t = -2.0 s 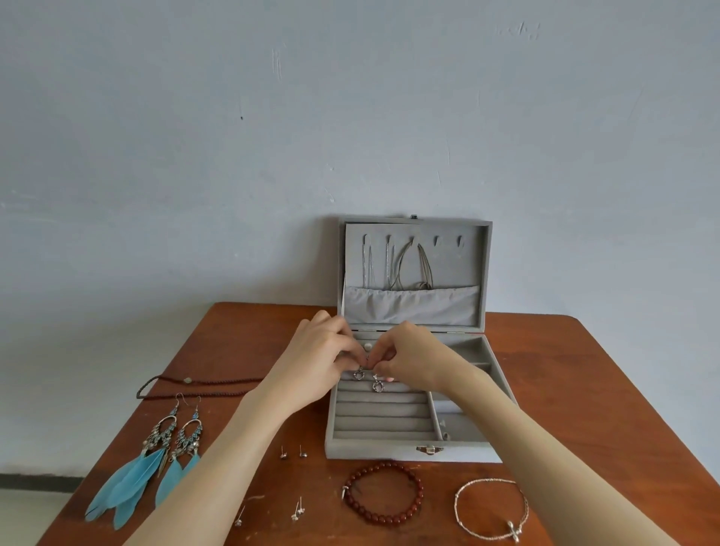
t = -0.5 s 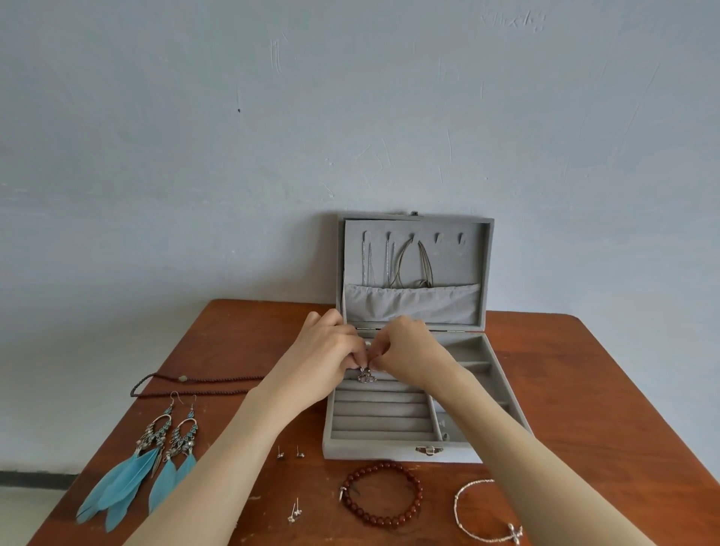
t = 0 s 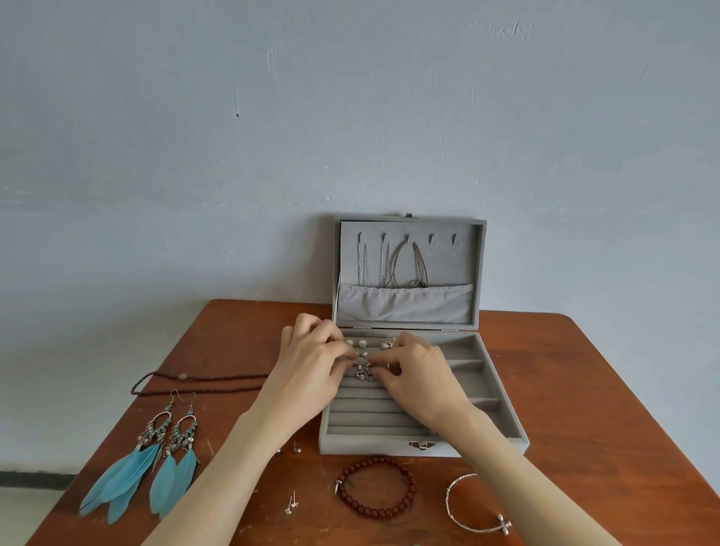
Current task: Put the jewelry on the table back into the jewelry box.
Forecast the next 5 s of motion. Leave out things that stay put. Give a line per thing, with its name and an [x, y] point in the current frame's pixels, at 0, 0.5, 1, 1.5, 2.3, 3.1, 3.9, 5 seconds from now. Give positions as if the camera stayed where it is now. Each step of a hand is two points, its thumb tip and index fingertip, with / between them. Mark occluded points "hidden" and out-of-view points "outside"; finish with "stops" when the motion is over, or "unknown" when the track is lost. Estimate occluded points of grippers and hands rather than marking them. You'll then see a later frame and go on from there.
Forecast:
small stud earring: [278, 449] [278, 449] [278, 449] [279, 454] [309, 438] [355, 431] [406, 390] [395, 375]
small stud earring: [297, 448] [297, 448] [297, 448] [290, 452] [318, 436] [362, 428] [409, 390] [405, 376]
left hand: [348, 370]/[353, 361] [341, 369]/[352, 356] [279, 410]/[289, 370] [282, 442]/[293, 433] [308, 436]/[315, 437] [353, 430]/[365, 424] [402, 387]/[417, 376] [388, 359]/[402, 369]
right hand: [371, 362]/[358, 352] [369, 363]/[359, 352] [313, 404]/[307, 373] [288, 442]/[288, 438] [317, 427]/[318, 426] [358, 429]/[353, 427] [409, 391]/[411, 390] [408, 364]/[405, 363]

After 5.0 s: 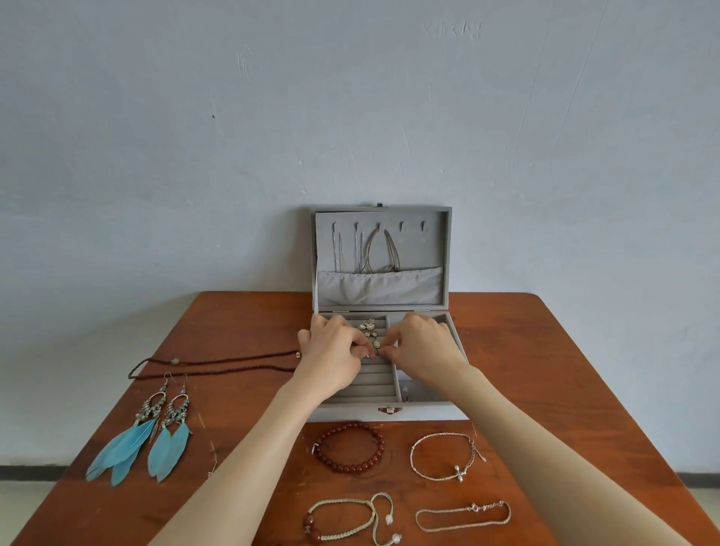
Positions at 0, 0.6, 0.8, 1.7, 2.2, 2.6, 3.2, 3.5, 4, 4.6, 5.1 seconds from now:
small silver stud earring: [211, 472] [211, 472] [211, 472] [211, 472] [211, 472] [211, 472] [213, 477] [203, 474] [199, 464] [280, 419] [332, 362]
small silver stud earring: [221, 473] [221, 473] [221, 473] [221, 473] [221, 473] [221, 473] [219, 477] [209, 474] [223, 463] [315, 412] [361, 357]
left hand: [364, 339]/[377, 346] [369, 339]/[371, 338] [360, 339]/[369, 337] [342, 345]/[360, 328] [255, 415]/[273, 385] [208, 468]/[223, 427] [214, 464]/[224, 445] [197, 463]/[205, 449] [197, 462]/[200, 448] [278, 417]/[286, 409] [329, 359]/[336, 354]
right hand: [382, 341]/[379, 341] [379, 342]/[380, 345] [379, 342]/[379, 341] [389, 354]/[376, 341] [310, 406]/[302, 392] [261, 456]/[255, 438] [212, 471]/[219, 455] [207, 464]/[206, 454] [224, 451]/[228, 442] [317, 401]/[316, 399] [361, 365]/[360, 360]

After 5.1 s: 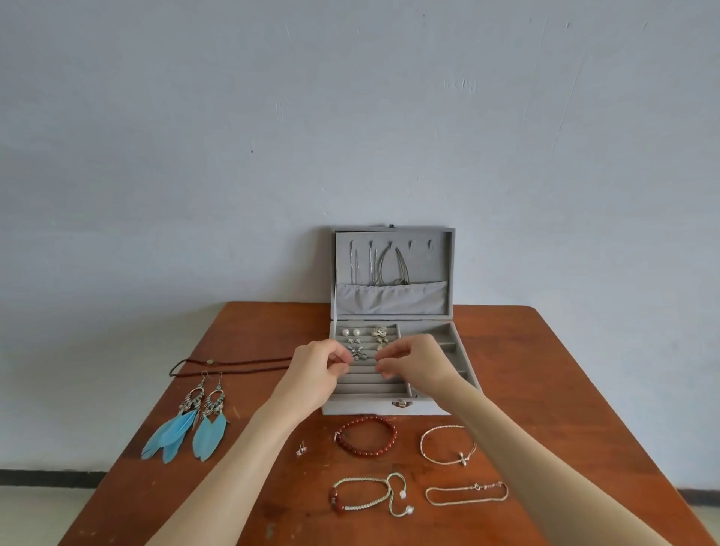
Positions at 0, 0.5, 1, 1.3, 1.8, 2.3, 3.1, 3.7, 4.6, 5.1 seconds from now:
small silver stud earring: [377, 358] [380, 349] [369, 361] [364, 362] stops
left hand: [348, 360]/[354, 356] [348, 352]/[356, 352] [355, 352]/[360, 353] [358, 353]/[358, 351] [353, 360]/[358, 356] [351, 360]/[356, 354] [352, 364]/[352, 354] [291, 461]/[295, 434] [300, 455]/[300, 437] [300, 442]/[307, 433]
right hand: [377, 365]/[376, 360] [384, 348]/[379, 347] [378, 364]/[372, 368] [372, 365]/[366, 370] [366, 365]/[360, 366] [364, 357]/[361, 362] [362, 356]/[364, 355] [313, 437]/[304, 418] [311, 439]/[310, 437] [319, 435]/[319, 429]

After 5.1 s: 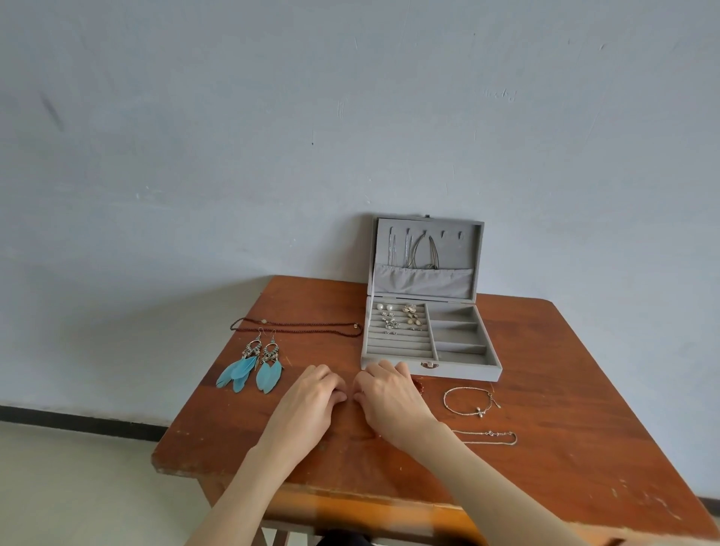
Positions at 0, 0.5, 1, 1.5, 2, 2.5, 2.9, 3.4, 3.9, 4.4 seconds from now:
red bead bracelet: [420, 386] [420, 386] [420, 386] [420, 386] [420, 386] [420, 386] [420, 386] [403, 390] [412, 378] [466, 314]
pearl stud earring: [345, 394] [341, 394] [387, 345] [413, 328] [414, 333] stops
pearl stud earring: [354, 394] [355, 383] [422, 333] [422, 328] [419, 332] stops
left hand: [344, 386]/[349, 381] [338, 389]/[344, 383] [384, 341]/[389, 340] [414, 322]/[417, 325] [415, 328]/[417, 327] [415, 329]/[415, 326] [406, 339]/[421, 324] [393, 388]/[401, 381] [405, 361]/[411, 361] [443, 307]/[450, 303]
right hand: [360, 382]/[358, 379] [363, 378]/[354, 375] [424, 333]/[419, 333] [421, 328]/[419, 330] [419, 332]/[417, 336] [419, 327]/[418, 328] [427, 341]/[416, 327] [419, 383]/[408, 375] [421, 373]/[420, 377] [481, 313]/[483, 312]

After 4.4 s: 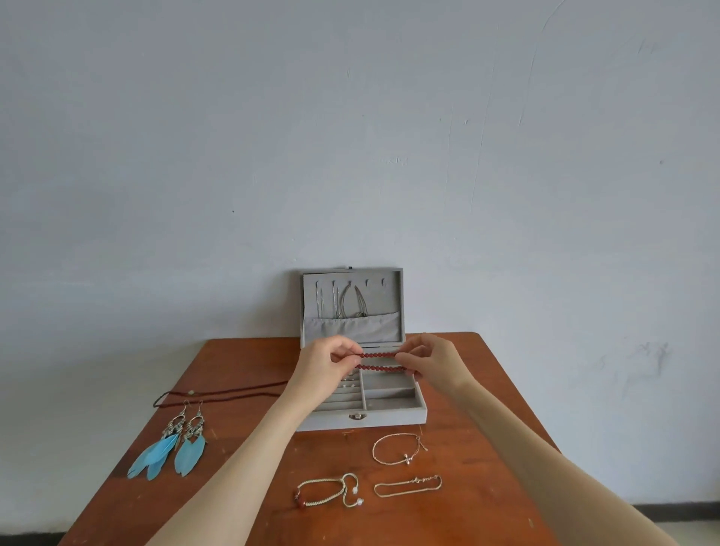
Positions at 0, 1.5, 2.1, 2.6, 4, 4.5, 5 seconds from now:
silver bangle with charm: [397, 448] [397, 448] [397, 448] [397, 442] [386, 378] stops
left hand: [360, 357]/[365, 353] [380, 385]/[387, 369] [378, 444]/[383, 447] [382, 416]/[388, 429] [371, 371]/[367, 370] [366, 395]/[368, 379] [315, 488]/[323, 469]
right hand: [397, 358]/[399, 357] [407, 380]/[400, 371] [409, 445]/[403, 441] [402, 439]/[399, 442] [407, 368]/[401, 366] [395, 393]/[391, 377] [337, 482]/[328, 460]

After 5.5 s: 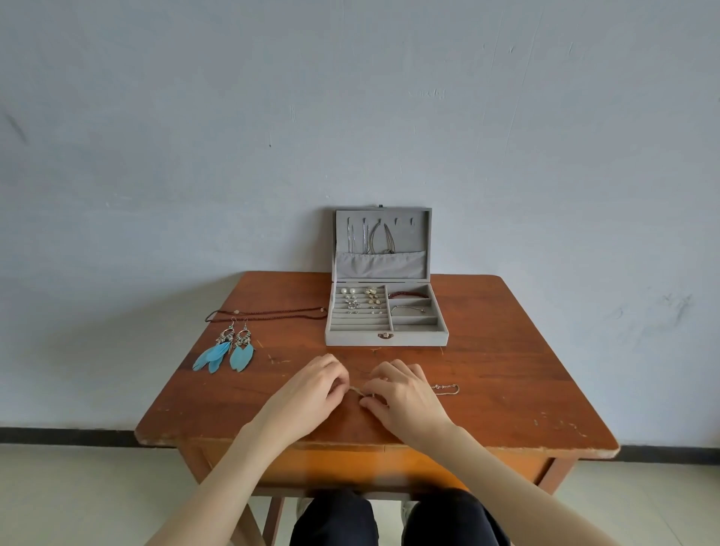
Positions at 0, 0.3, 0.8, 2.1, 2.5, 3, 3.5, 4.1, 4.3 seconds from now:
cream cord bracelet with red beads: [354, 391] [385, 351] [419, 294] [412, 324] stops
dark red bead necklace: [267, 315] [267, 315] [267, 315] [267, 315] [267, 315] [290, 314] [282, 246] [388, 233] [439, 252]
left hand: [348, 380]/[349, 383] [374, 345]/[374, 344] [404, 295]/[408, 292] [398, 315]/[406, 315] [301, 311]/[310, 305] [289, 305]/[288, 304] [259, 226]/[260, 227] [322, 222]/[327, 226] [372, 237]/[373, 237]
right hand: [361, 392]/[359, 386] [397, 348]/[395, 349] [431, 295]/[430, 295] [424, 319]/[419, 318] [341, 310]/[336, 303] [310, 308]/[314, 307] [305, 224]/[304, 225] [453, 220]/[450, 224] [509, 242]/[508, 248]

